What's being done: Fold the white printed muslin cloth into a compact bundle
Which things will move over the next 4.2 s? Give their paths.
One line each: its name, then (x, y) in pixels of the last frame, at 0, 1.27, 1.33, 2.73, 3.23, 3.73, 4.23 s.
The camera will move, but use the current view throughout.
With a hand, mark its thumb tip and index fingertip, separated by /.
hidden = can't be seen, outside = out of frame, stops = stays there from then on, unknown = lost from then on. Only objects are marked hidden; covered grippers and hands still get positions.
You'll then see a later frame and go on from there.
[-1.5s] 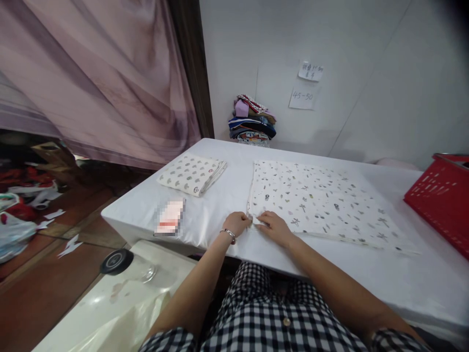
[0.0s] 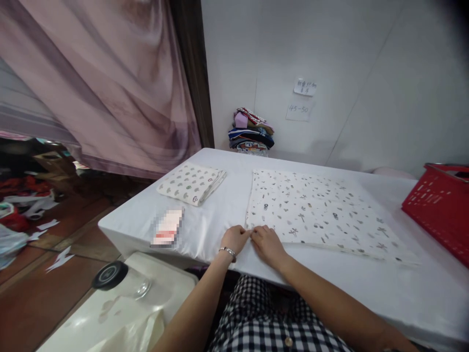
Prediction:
white muslin cloth with small mixed prints: (315, 209) (298, 205) (298, 205) (306, 215) (315, 213) (313, 211) (304, 208)
left hand: (249, 230)/(245, 236) (253, 227)/(244, 228) (255, 227)/(245, 229) (255, 239)/(249, 239) (252, 243)/(248, 242) (253, 247)/(250, 247) (251, 241)/(244, 240)

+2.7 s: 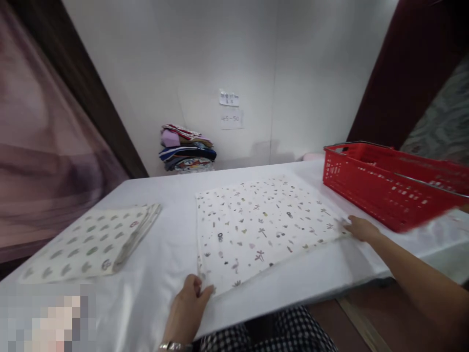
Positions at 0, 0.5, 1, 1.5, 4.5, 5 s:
white muslin cloth with small mixed prints: (258, 225) (262, 222) (259, 221) (251, 221) (252, 209) (251, 209)
left hand: (207, 285)/(199, 290) (204, 293)/(197, 295) (206, 298)/(203, 300) (203, 290)/(195, 293) (196, 191)/(197, 191) (195, 187)/(196, 192)
right hand: (346, 226)/(347, 224) (230, 243)/(226, 230) (200, 260)/(197, 244) (195, 259)/(192, 243) stops

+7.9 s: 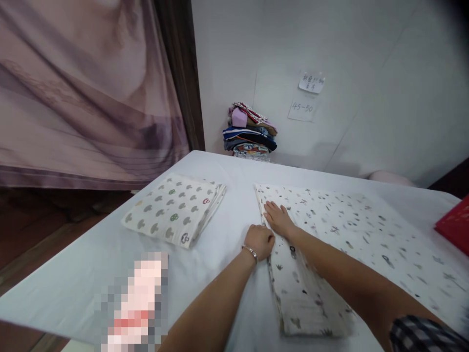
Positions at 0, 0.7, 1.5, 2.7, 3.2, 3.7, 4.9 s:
white muslin cloth with small mixed prints: (344, 240) (355, 249) (379, 264) (351, 260) (340, 266) (335, 260) (300, 242)
left hand: (273, 237)/(272, 242) (275, 237)/(275, 240) (279, 261)/(270, 259) (293, 300)/(277, 296) (267, 305)/(252, 302) (266, 299)/(250, 304) unknown
right hand: (265, 212)/(263, 203) (278, 234)/(273, 223) (298, 281)/(287, 261) unknown

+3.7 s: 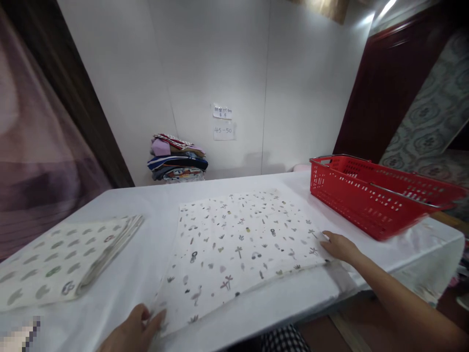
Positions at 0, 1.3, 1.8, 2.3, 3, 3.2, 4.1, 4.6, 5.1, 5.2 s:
white muslin cloth with small mixed prints: (234, 244) (235, 244) (235, 244) (238, 237) (243, 238) (243, 237) (244, 238) (250, 238) (253, 237) (254, 237)
right hand: (323, 241)/(323, 233) (274, 189)/(277, 191) (274, 188)/(276, 188) (263, 195)/(262, 194) (266, 192)/(269, 190) (249, 197)/(250, 192) (310, 236)/(310, 226) (330, 253)/(328, 240) (324, 264)/(320, 249) (324, 265)/(320, 249)

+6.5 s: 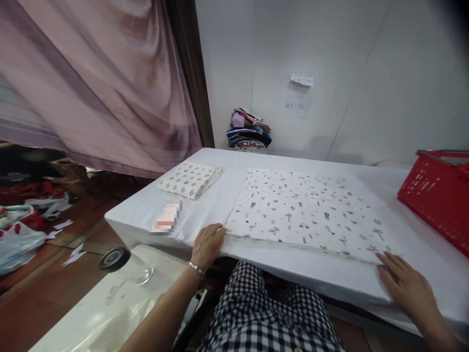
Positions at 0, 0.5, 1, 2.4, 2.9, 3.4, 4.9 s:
white muslin cloth with small mixed prints: (303, 208) (297, 207) (293, 207) (293, 210) (292, 211) (294, 210) (324, 211)
left hand: (223, 236)/(228, 232) (228, 233)/(227, 234) (231, 227)/(226, 224) (226, 229)/(220, 217) (225, 227)/(218, 220) (226, 225)/(225, 228) (344, 254)/(342, 245)
right hand: (380, 269)/(377, 254) (379, 267)/(374, 253) (396, 255)/(402, 251) (404, 271)/(407, 259) (399, 270)/(399, 266) (310, 223)/(307, 209) (307, 234)/(310, 221)

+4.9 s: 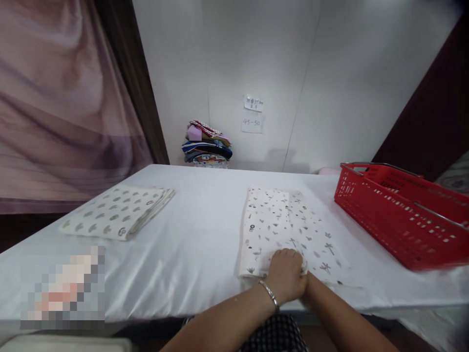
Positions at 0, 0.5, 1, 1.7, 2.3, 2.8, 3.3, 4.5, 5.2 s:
white muslin cloth with small mixed prints: (282, 230) (287, 224) (258, 231) (277, 230) (290, 218) (295, 223) (302, 225) (297, 226) (295, 231)
left hand: (303, 276)/(301, 266) (279, 241)/(279, 239) (179, 258)/(175, 258) (255, 187)/(254, 190) (335, 252)/(335, 246) (337, 278)/(341, 263) (284, 271)/(291, 259) (275, 266)/(280, 261) (270, 270)/(272, 265)

